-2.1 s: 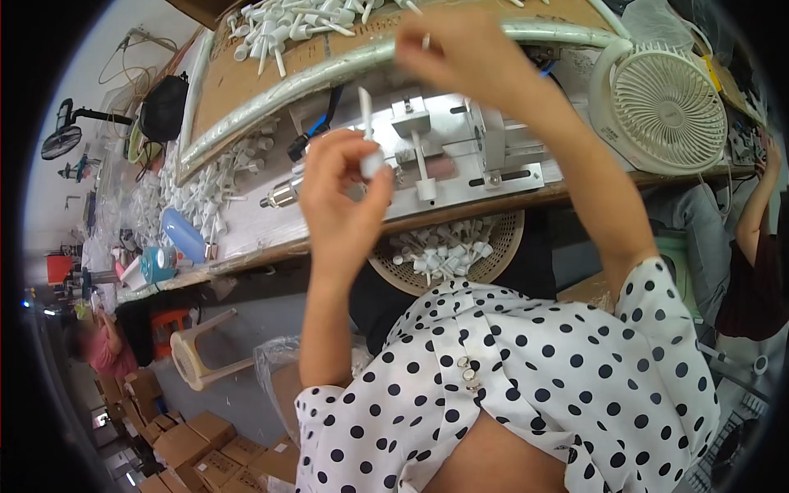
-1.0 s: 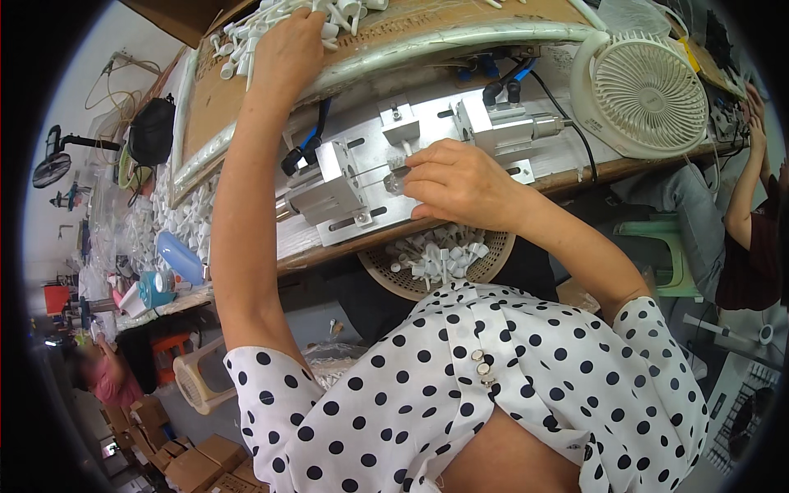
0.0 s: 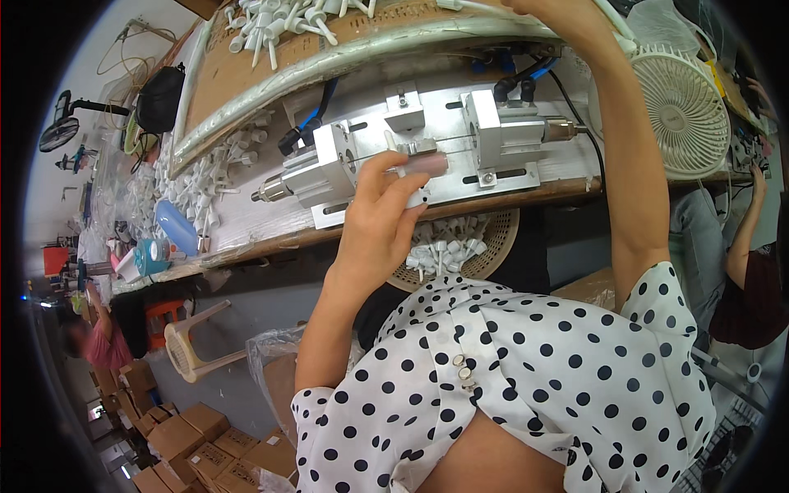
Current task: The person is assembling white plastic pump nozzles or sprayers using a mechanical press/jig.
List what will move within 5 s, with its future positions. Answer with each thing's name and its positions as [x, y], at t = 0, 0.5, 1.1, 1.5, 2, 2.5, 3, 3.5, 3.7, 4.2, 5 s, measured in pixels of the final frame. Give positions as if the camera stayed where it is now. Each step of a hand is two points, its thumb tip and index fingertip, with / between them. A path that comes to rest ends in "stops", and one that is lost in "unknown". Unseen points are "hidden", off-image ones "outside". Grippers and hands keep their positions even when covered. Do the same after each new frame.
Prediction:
white plastic nozzle: [394, 148] [413, 142] [411, 181] hidden hidden hidden hidden hidden hidden hidden hidden
white plastic nozzle: hidden [486, 25] [453, 184] [414, 135] [434, 207] hidden hidden hidden hidden hidden hidden
white plastic nozzle: hidden hidden hidden [335, 32] [378, 106] [413, 138] [419, 171] hidden hidden hidden hidden
white plastic nozzle: hidden hidden [473, 0] [473, 0] [475, 5] [477, 11] [480, 137] [415, 136] [413, 178] hidden hidden
white plastic nozzle: hidden hidden hidden hidden hidden hidden hidden [315, 21] [329, 107] [411, 138] hidden
white plastic nozzle: hidden hidden hidden hidden hidden hidden hidden hidden hidden outside [417, 161]
left hand: [416, 205]/[423, 176] [422, 199]/[432, 167] [309, 35]/[328, 16] [315, 30]/[328, 23] [386, 140]/[376, 123] [439, 188]/[434, 167] [356, 104]/[365, 84] [315, 40]/[315, 30] [333, 125]/[326, 110] [423, 192]/[422, 163] [294, 30]/[284, 23]
right hand: outside [481, 37]/[488, 24] [469, 189]/[459, 164] [430, 194]/[429, 179] outside [469, 15]/[470, 2] [483, 162]/[475, 128] [426, 189]/[426, 183] [436, 129]/[427, 117] [502, 5]/outside [431, 188]/[432, 173]

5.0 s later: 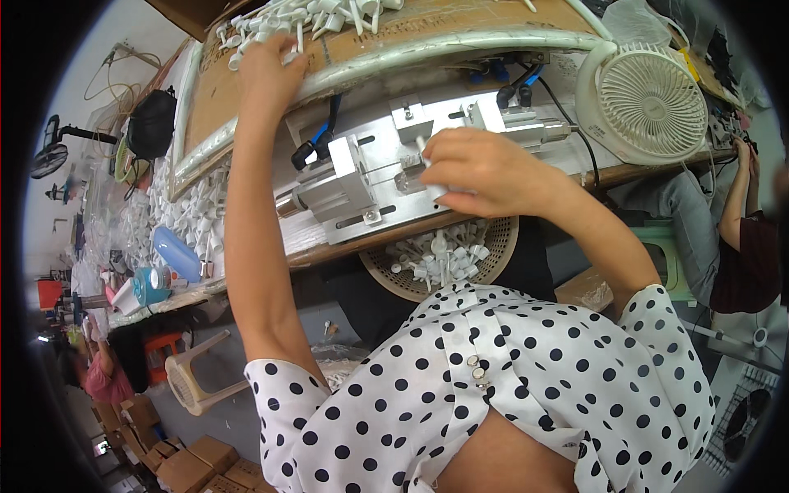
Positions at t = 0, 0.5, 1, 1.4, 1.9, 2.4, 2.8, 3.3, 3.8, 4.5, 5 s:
white plastic nozzle: [429, 170] [432, 188] hidden hidden hidden hidden hidden hidden hidden hidden hidden
white plastic nozzle: hidden [335, 136] [423, 149] [438, 186] hidden hidden hidden hidden hidden hidden hidden
white plastic nozzle: hidden hidden [522, 3] [515, 70] [425, 143] [447, 186] hidden hidden hidden hidden hidden
white plastic nozzle: hidden hidden hidden hidden [275, 49] [380, 138] [420, 149] [431, 212] hidden hidden hidden
white plastic nozzle: hidden hidden hidden hidden hidden hidden [477, 16] [446, 178] [423, 152] hidden hidden
white plastic nozzle: hidden hidden hidden hidden hidden hidden hidden hidden [280, 50] [276, 146] [272, 166]
left hand: [297, 47]/[287, 40] [346, 156]/[329, 136] [444, 197]/[437, 180] [362, 98]/[352, 91] [284, 52]/[261, 55] [370, 174]/[375, 139] [429, 206]/[437, 176] [282, 28]/[279, 7] [293, 46]/[289, 45] [301, 148]/[302, 134] [289, 164]/[297, 155]
right hand: [444, 195]/[444, 181] [471, 48]/[467, 36] [529, 6]/[529, 4] [523, 83]/[487, 72] [442, 192]/[425, 181] [483, 7]/outside [482, 23]/[493, 15] [465, 192]/[467, 177] [444, 196]/[446, 190] outside outside

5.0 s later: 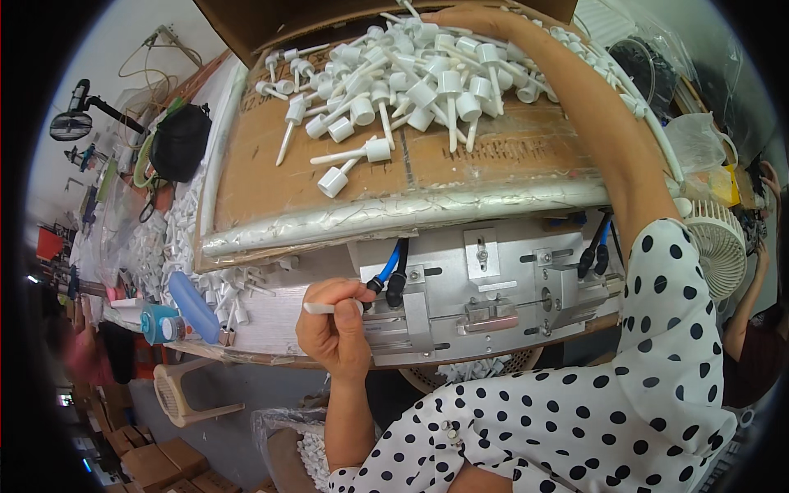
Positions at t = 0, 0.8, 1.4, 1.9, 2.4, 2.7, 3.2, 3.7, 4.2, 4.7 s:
white plastic nozzle: [327, 308] [317, 300] [491, 321] [493, 310] [503, 380] hidden hidden hidden hidden hidden
white plastic nozzle: hidden hidden [553, 234] [591, 327] [497, 314] [480, 291] hidden hidden hidden hidden
white plastic nozzle: hidden hidden hidden hidden hidden [358, 186] [501, 323] [496, 355] hidden hidden
white plastic nozzle: hidden hidden hidden hidden hidden hidden hidden [535, 360] [487, 300] [505, 369]
white plastic nozzle: hidden hidden hidden hidden hidden hidden hidden hidden [398, 166] [451, 343]
left hand: [343, 297]/[349, 282] [331, 278]/[331, 250] [488, 328]/[480, 316] [491, 330]/[491, 310] [363, 132]/[370, 112] [357, 185]/[349, 153] [494, 335]/[487, 325] [434, 212]/[426, 194] [384, 168]/[386, 156] [465, 328]/[452, 318]
right hand: [419, 19]/[417, 21] [512, 133]/[512, 127] [566, 262]/[556, 233] [578, 353]/[589, 319] [490, 373]/[500, 347] [472, 348]/[486, 333] [487, 144]/[510, 128] [531, 353]/[536, 333] [485, 337]/[494, 327] [526, 118]/[524, 111]

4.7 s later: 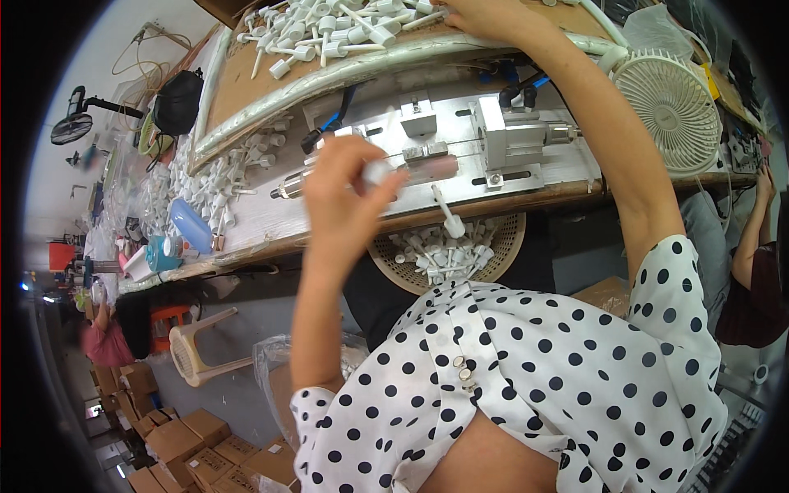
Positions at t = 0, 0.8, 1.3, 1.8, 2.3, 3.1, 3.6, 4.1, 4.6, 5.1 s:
white plastic nozzle: [374, 170] [424, 177] hidden hidden hidden hidden hidden hidden hidden hidden
white plastic nozzle: hidden [463, 154] [419, 147] hidden hidden hidden hidden hidden hidden hidden
white plastic nozzle: hidden hidden [317, 54] [421, 148] [424, 173] [424, 173] hidden hidden hidden hidden
white plastic nozzle: hidden hidden hidden [351, 31] [451, 125] [422, 178] hidden hidden hidden hidden
white plastic nozzle: hidden hidden hidden hidden hidden [280, 100] [413, 144] [428, 193] hidden hidden
white plastic nozzle: hidden hidden hidden hidden hidden hidden [373, 32] [437, 165] [417, 145] hidden
white plastic nozzle: hidden hidden hidden hidden hidden hidden [282, 77] [284, 66] [264, 116] [409, 145]
left hand: [398, 170]/[381, 156] [358, 87]/[363, 69] [327, 66]/[319, 54] [433, 195]/[427, 176] [389, 124]/[381, 109] [291, 95]/[285, 82] [430, 194]/[429, 170] [292, 63]/[288, 55] [261, 114]/[264, 111] [439, 183]/[430, 171]
right hand: [449, 9]/[450, 6] [462, 178]/[460, 147] [430, 204]/[433, 182] [378, 32]/[366, 35] [457, 142]/[448, 117] [383, 114]/[386, 93] [376, 45]/[391, 41] [444, 190]/[441, 161] [428, 194]/[423, 174] [394, 18]/[394, 13]

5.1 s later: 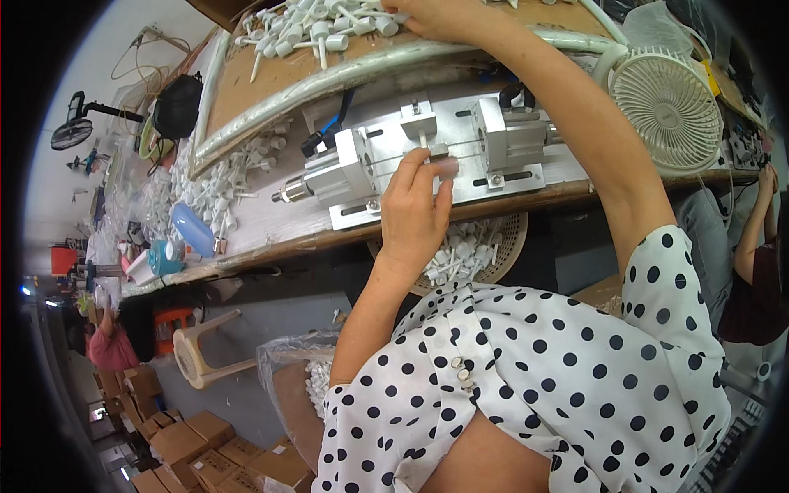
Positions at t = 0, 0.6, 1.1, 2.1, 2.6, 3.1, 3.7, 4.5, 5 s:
white plastic nozzle: [424, 142] [442, 191] hidden hidden hidden hidden hidden hidden hidden
white plastic nozzle: [392, 18] [454, 83] [433, 142] hidden hidden hidden hidden hidden hidden
white plastic nozzle: hidden hidden [337, 37] [430, 140] hidden hidden hidden hidden hidden
white plastic nozzle: hidden hidden hidden [448, 63] [440, 165] [440, 175] hidden hidden hidden
white plastic nozzle: hidden hidden hidden [363, 32] [371, 26] [370, 148] [425, 165] [428, 140] hidden
white plastic nozzle: hidden hidden hidden hidden hidden hidden hidden [460, 24] [437, 163]
left hand: [452, 181]/[444, 169] [361, 37]/[345, 30] [334, 48]/[327, 36] [440, 196]/[447, 169] [379, 36]/[354, 32] [387, 165]/[375, 148] [444, 205]/[436, 189] [461, 190]/[452, 172] [278, 63]/[279, 48]
right hand: [410, 15]/[410, 10] [461, 109]/[456, 86] [447, 193]/[451, 175] [462, 80]/[448, 57] [454, 186]/[453, 179] [436, 30]/[437, 13] [473, 8]/[472, 7] [474, 35]/[461, 24] [448, 193]/[447, 179]

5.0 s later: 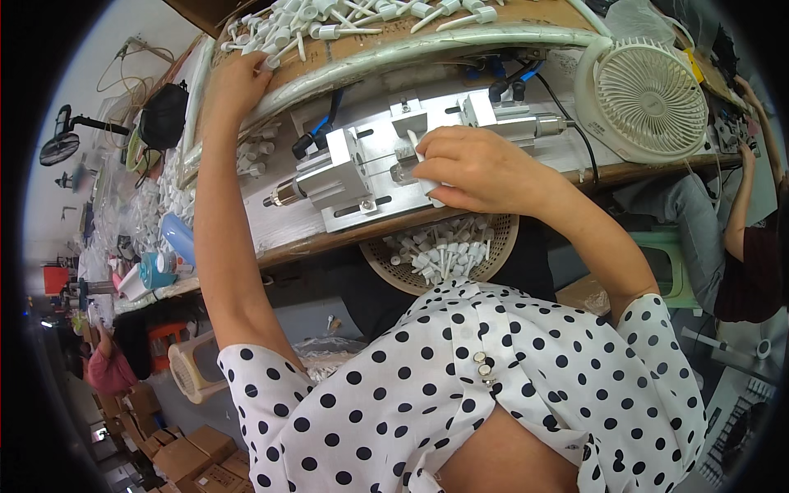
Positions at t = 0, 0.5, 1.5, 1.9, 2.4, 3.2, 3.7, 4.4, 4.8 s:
white plastic nozzle: [422, 160] [426, 182] hidden hidden hidden hidden hidden hidden hidden
white plastic nozzle: [274, 59] [268, 70] [414, 140] hidden hidden hidden hidden hidden hidden
white plastic nozzle: [478, 16] [478, 16] [473, 11] [499, 141] [415, 142] hidden hidden hidden hidden
white plastic nozzle: [339, 32] [339, 32] [339, 32] [339, 32] [346, 36] [412, 142] [429, 191] hidden hidden
white plastic nozzle: hidden hidden hidden hidden hidden outside [434, 167] [422, 171] hidden
white plastic nozzle: hidden hidden hidden hidden hidden hidden hidden [347, 102] [415, 154]
left hand: [259, 72]/[259, 58] [277, 79]/[265, 82] [439, 187]/[431, 167] [420, 143]/[420, 122] [337, 41]/[333, 34] [439, 186]/[431, 167] [339, 20]/[354, 9] [351, 108]/[338, 84] [430, 187]/[423, 166]
right hand: [434, 189]/[432, 175] [443, 201]/[441, 189] [486, 16]/[474, 15] [494, 156]/[495, 130] [423, 203]/[428, 181] [447, 18]/[445, 17] [448, 187]/[443, 159] [432, 97]/[424, 80] [461, 18]/[464, 7]

